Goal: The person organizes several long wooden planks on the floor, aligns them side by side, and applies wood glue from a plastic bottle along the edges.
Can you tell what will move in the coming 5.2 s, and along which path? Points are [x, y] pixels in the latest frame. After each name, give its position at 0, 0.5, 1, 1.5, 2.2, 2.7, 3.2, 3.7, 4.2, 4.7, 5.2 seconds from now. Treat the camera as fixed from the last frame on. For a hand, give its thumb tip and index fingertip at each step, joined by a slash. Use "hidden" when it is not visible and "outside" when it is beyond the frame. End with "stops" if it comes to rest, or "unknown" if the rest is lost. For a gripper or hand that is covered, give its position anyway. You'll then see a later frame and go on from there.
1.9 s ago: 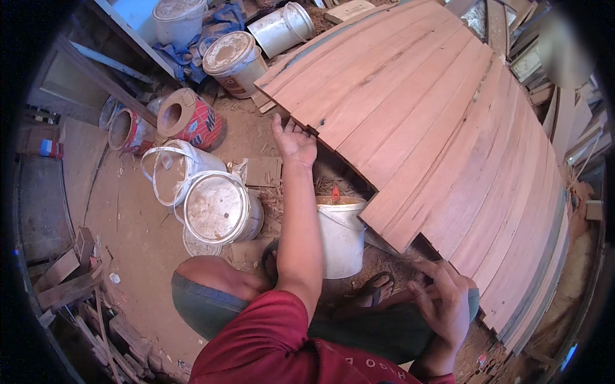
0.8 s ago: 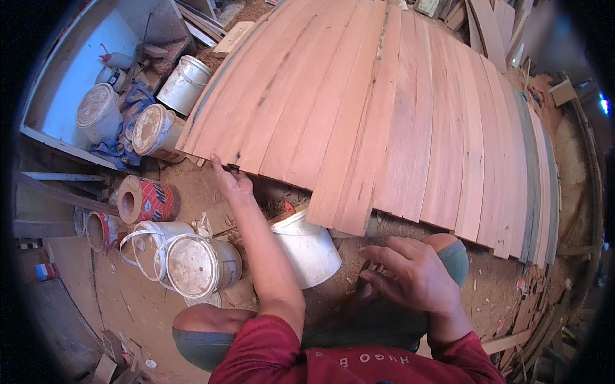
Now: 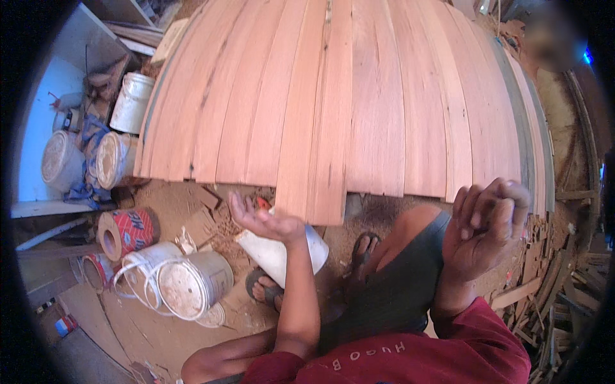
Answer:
wooden plank with dark knot and notched end: [213, 73] [213, 73] [213, 73] [208, 94] [212, 90] [212, 99] [218, 91] [213, 88] [207, 83] [206, 90] [216, 72]
long wooden plank with dark grain streak: [319, 98] [320, 94] [318, 87] [302, 85] [318, 71] [318, 72] [323, 72] [322, 83] [332, 86] [312, 68] [312, 68]
left hand: [259, 211]/[232, 195] [258, 206]/[232, 191] [258, 176]/[239, 170] [175, 164]/[183, 165] [179, 163]/[181, 169] [194, 171]/[190, 180] [196, 170]/[194, 178] [187, 169]/[192, 173] [174, 165]/[182, 169] [178, 164]/[180, 168] [190, 165]/[189, 168]
right hand: [508, 206]/[504, 178] [501, 201]/[493, 175] [491, 186]/[482, 166] [361, 191]/[347, 159] [329, 210]/[294, 181] [346, 207]/[311, 184] [338, 210]/[304, 185] [330, 215]/[297, 187] [314, 209]/[285, 182] [295, 202]/[275, 174] [185, 136]/[189, 122]

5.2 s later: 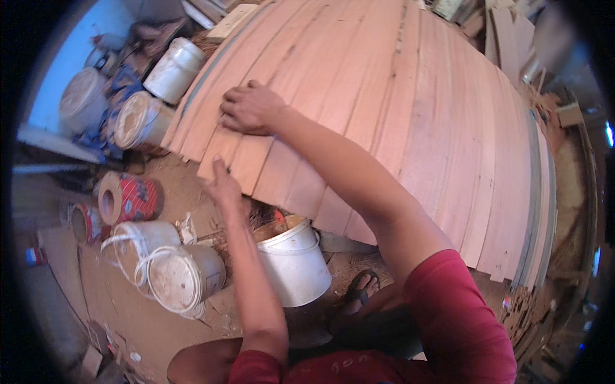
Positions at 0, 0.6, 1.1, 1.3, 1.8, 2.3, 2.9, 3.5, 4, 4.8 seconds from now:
wooden plank with dark knot and notched end: [277, 71] [286, 68] [268, 73] [263, 75] [255, 109] stops
smooth orange-brown wooden plank: [234, 69] [234, 69] [234, 69] [234, 69] [222, 80] [224, 73] [223, 81] [225, 84] [227, 91] [223, 104]
left hand: [219, 156]/[214, 157] [218, 159]/[207, 163] [223, 152]/[212, 164] [221, 153]/[210, 167] [177, 146]/[189, 146] [189, 141]/[196, 139] [193, 153]/[200, 151] [194, 143]/[170, 154] [202, 144]/[172, 157] [200, 144]/[171, 151]
right hand: [223, 124]/[231, 111] [235, 123]/[236, 109] [239, 120]/[240, 106] [250, 127]/[254, 111] [348, 123]/[349, 105] [360, 130]/[362, 109] [358, 131]/[362, 110] [356, 130]/[360, 109] stops

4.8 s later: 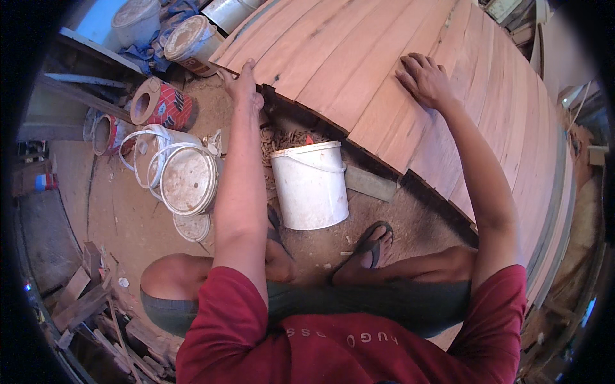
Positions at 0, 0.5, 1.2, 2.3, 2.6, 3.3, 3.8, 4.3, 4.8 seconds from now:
smooth orange-brown wooden plank: [281, 33] [262, 39] stops
short wood splinter: hidden hidden hidden hidden hidden [250, 145] [255, 125] [245, 130] hidden
left hand: [251, 62]/[220, 67] [236, 93]/[228, 92] [300, 130]/[294, 123] [248, 148]/[247, 148] [246, 153]/[244, 153] [249, 147]/[244, 144] [254, 116]/[258, 115] [240, 133]/[243, 127] [246, 132]/[240, 126]
right hand: [400, 73]/[406, 58] [403, 61]/[404, 49] [374, 56]/[378, 44] [376, 53]/[381, 45] [374, 53]/[378, 45] [371, 53]/[377, 46] [371, 53]/[376, 45] [365, 53]/[372, 45] [361, 49]/[369, 43]

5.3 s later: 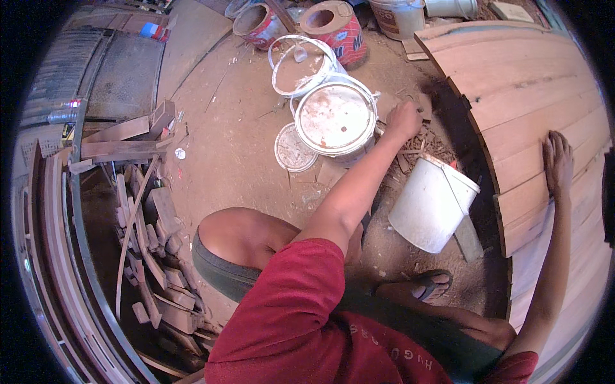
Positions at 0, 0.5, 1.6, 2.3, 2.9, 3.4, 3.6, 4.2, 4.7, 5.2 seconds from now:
long thin pale stick: hidden hidden hidden [218, 83] [221, 80] [213, 60] [223, 35] outside [508, 4] [515, 17]
left hand: [419, 117]/[419, 108] [414, 122]/[414, 118] [270, 94]/[261, 81] [216, 114]/[215, 111] [212, 101]/[212, 100] [202, 80]/[200, 79] [206, 66]/[203, 61] [354, 6]/outside [493, 3]/outside [497, 10]/[495, 6]

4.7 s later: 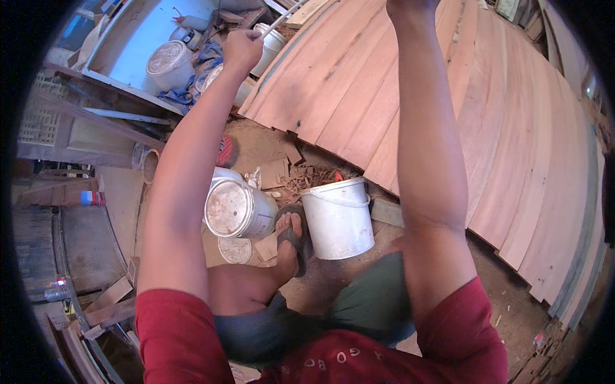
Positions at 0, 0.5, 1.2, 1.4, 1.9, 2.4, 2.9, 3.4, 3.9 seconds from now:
long thin pale stick: [279, 21] [309, 15] [317, 11] [318, 13] hidden hidden hidden hidden hidden
left hand: [260, 40]/[256, 35] [289, 27]/[287, 25] [306, 23]/[302, 23] [306, 26]/[302, 24] stops
right hand: outside [289, 134]/[292, 140] [269, 140]/[277, 143] [269, 136]/[272, 138] [272, 132]/[270, 137] [271, 130]/[269, 134] [268, 127]/[271, 129] [257, 125]/[258, 126] [255, 123]/[254, 129]

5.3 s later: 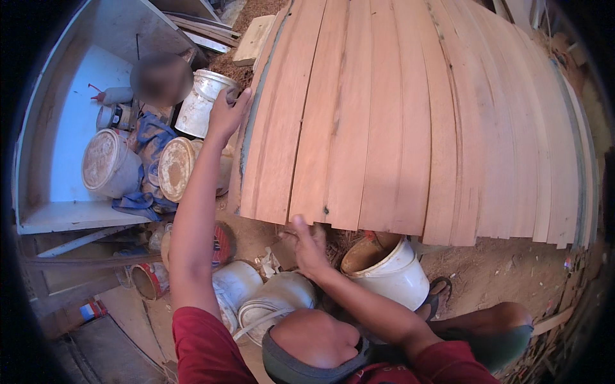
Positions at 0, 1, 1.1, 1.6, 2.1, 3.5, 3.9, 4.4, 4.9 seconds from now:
wooden plank with dark knot and notched end: [339, 100] [339, 105] [338, 104] [345, 103] [345, 104] [359, 93] [355, 94] [369, 93] [369, 93]
plain reddish wooden plank: [401, 109] [401, 109] [401, 109] [401, 109] [401, 109] [403, 108] [403, 109] [431, 111] [418, 112]
left hand: [250, 89]/[233, 90] [302, 136]/[290, 123] [294, 128]/[285, 115] [292, 117]/[290, 112] [267, 112]/[262, 111] [356, 129]/[338, 85] [362, 115]/[336, 80] [448, 125]/[420, 68] [452, 130]/[425, 82]
right hand: [296, 215]/[295, 207] [323, 204]/[318, 195] [325, 204]/[317, 196] [337, 204]/[319, 195] [345, 205]/[318, 197] [384, 208]/[369, 196] [386, 211]/[373, 197] [429, 224]/[409, 216] [429, 272]/[431, 260]

